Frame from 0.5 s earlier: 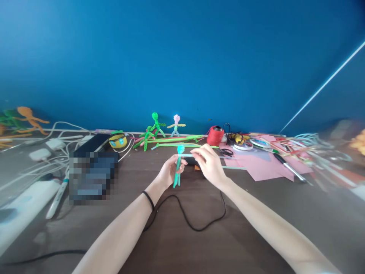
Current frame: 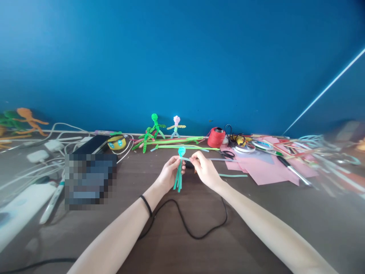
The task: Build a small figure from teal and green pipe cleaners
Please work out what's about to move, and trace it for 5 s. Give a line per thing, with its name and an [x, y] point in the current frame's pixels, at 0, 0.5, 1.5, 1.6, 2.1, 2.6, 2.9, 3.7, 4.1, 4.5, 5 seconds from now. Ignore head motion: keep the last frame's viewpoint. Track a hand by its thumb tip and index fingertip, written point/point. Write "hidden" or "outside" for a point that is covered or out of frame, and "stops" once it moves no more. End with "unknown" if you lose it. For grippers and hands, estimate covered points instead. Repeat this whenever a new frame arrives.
teal pipe cleaner figure: [180, 166] [180, 165] [178, 165] [180, 165] [185, 166] [186, 166] [186, 167] [185, 168] [185, 169] [184, 173] [187, 184]
pale green pipe cleaner: [214, 174] [220, 178] [220, 174] [219, 173] [218, 174] [218, 174] [218, 174] [218, 174] [217, 174] [219, 171] [217, 164]
left hand: [183, 160]/[181, 161] [184, 159]/[183, 159] [184, 156]/[180, 159] [186, 157]/[181, 160] [189, 159]/[190, 160] [188, 158]/[188, 161] [187, 159]/[185, 161] [187, 158]/[185, 162] [188, 159]/[185, 163] [192, 163]/[187, 167] [197, 177]/[194, 179]
right hand: [191, 159]/[191, 162] [190, 166]/[193, 169] [191, 163]/[194, 165] [191, 163]/[194, 165] [193, 161]/[195, 163] [192, 161]/[195, 163] [193, 161]/[195, 164] [192, 161]/[195, 164] [192, 162]/[194, 164] [193, 166]/[193, 166] [196, 167]/[197, 172]

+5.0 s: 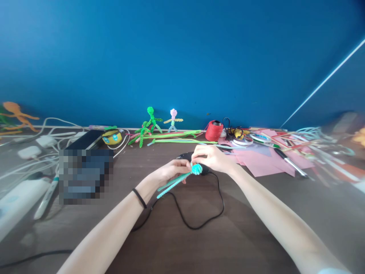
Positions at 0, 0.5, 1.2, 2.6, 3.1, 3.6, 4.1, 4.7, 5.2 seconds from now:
teal pipe cleaner figure: [184, 177] [184, 175] [181, 164] [178, 161] [180, 175] [182, 172] [180, 164] [180, 162] [179, 161]
pale green pipe cleaner: [214, 156] [216, 147] [213, 156] [211, 160] [222, 157] [226, 167] [191, 160] [186, 159] [184, 158]
left hand: [193, 170]/[190, 172] [192, 166]/[189, 168] [185, 153]/[182, 157] [184, 153]/[181, 156] [191, 169]/[188, 172] [190, 162]/[187, 167] [186, 157]/[183, 158] [185, 154]/[184, 156] [182, 153]/[182, 154]
right hand: [192, 160]/[194, 165] [187, 160]/[188, 164] [185, 160]/[182, 161] [190, 156]/[191, 158] [190, 160]/[193, 162] [186, 160]/[189, 164] [186, 162]/[184, 165] [186, 161]/[183, 163] [186, 161]/[183, 162]

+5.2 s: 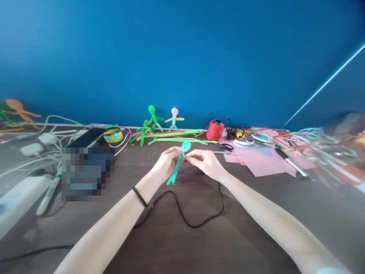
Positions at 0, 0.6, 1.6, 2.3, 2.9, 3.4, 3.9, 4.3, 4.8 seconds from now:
teal pipe cleaner figure: [180, 160] [181, 161] [180, 172] [180, 161] [180, 158] [181, 156] [183, 170] [185, 171] [181, 161]
pale green pipe cleaner: [185, 157] [217, 176] [219, 152] [222, 170] [186, 154] [186, 154] [190, 166] [217, 154] [218, 151]
left hand: [182, 152]/[183, 152] [186, 155]/[185, 155] [192, 166]/[189, 171] [185, 157]/[185, 159] [186, 156]/[185, 154] [185, 153]/[182, 156] [189, 170]/[186, 172] [187, 173]/[186, 176] [185, 157]/[184, 162]
right hand: [187, 159]/[184, 161] [189, 157]/[192, 160] [189, 160]/[189, 164] [187, 160]/[185, 163] [188, 157]/[187, 160] [189, 158]/[188, 160] [190, 162]/[191, 165] [188, 164]/[190, 167] [188, 160]/[187, 162]

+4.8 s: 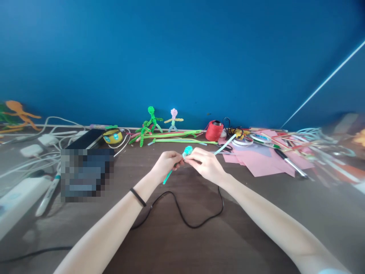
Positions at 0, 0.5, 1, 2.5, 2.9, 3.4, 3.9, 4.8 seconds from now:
teal pipe cleaner figure: [180, 161] [181, 156] [178, 151] [183, 162] [181, 154] [188, 164] [189, 169] [180, 153]
pale green pipe cleaner: [217, 151] [217, 156] [216, 160] [215, 153] [187, 155] [192, 162] [192, 168] [187, 155]
left hand: [184, 158]/[183, 162] [182, 155]/[182, 158] [181, 149]/[180, 154] [185, 162]/[184, 166] [183, 152]/[181, 157] [191, 163]/[187, 169] [190, 172]/[189, 177] [182, 152]/[180, 155]

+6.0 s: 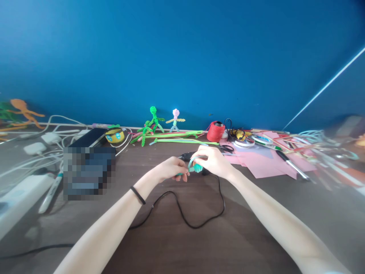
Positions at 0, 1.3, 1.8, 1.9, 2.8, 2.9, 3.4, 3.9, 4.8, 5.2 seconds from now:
teal pipe cleaner figure: [188, 170] [183, 149] [185, 152] [188, 155] [186, 161] [184, 159] [183, 155] [188, 175] [182, 158] [180, 166]
pale green pipe cleaner: [190, 164] [184, 156] [189, 152] [192, 154] [188, 161] [187, 157] [188, 154] [190, 170] [186, 157] [185, 165]
left hand: [189, 172]/[188, 177] [185, 152]/[184, 156] [185, 154]/[184, 158] [186, 158]/[185, 162] [186, 165]/[186, 169] [185, 162]/[184, 165] [184, 156]/[183, 159] [189, 177]/[186, 182] [182, 160]/[182, 163] [179, 168]/[178, 171]
right hand: [196, 159]/[192, 162] [188, 163]/[185, 166] [193, 157]/[191, 160] [194, 156]/[192, 158] [190, 160]/[190, 162] [189, 161]/[189, 163] [192, 158]/[192, 161] [192, 165]/[190, 167] [191, 161]/[188, 162] [187, 170]/[184, 171]

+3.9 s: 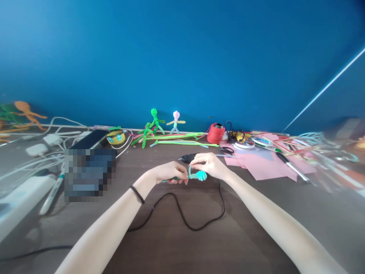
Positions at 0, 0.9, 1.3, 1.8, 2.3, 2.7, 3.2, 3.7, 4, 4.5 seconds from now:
teal pipe cleaner figure: [188, 177] [183, 160] [180, 168] [181, 166] [182, 169] [183, 169] [181, 167] [181, 167] [181, 167] [183, 169]
pale green pipe cleaner: [190, 172] [187, 159] [185, 167] stops
left hand: [189, 178]/[187, 183] [182, 161]/[182, 165] [180, 169]/[178, 173] [180, 168]/[179, 172] [181, 171]/[180, 175] [182, 173]/[182, 176] [181, 169]/[180, 171] [181, 169]/[181, 171] [180, 169]/[180, 172] [181, 172]/[182, 176]
right hand: [192, 167]/[191, 169] [191, 163]/[188, 164] [187, 172]/[184, 172] [189, 167]/[187, 168] [194, 165]/[195, 168] [182, 158]/[184, 160] [188, 171]/[186, 170] [193, 171]/[189, 171] [190, 169]/[189, 171] [185, 159]/[185, 161]

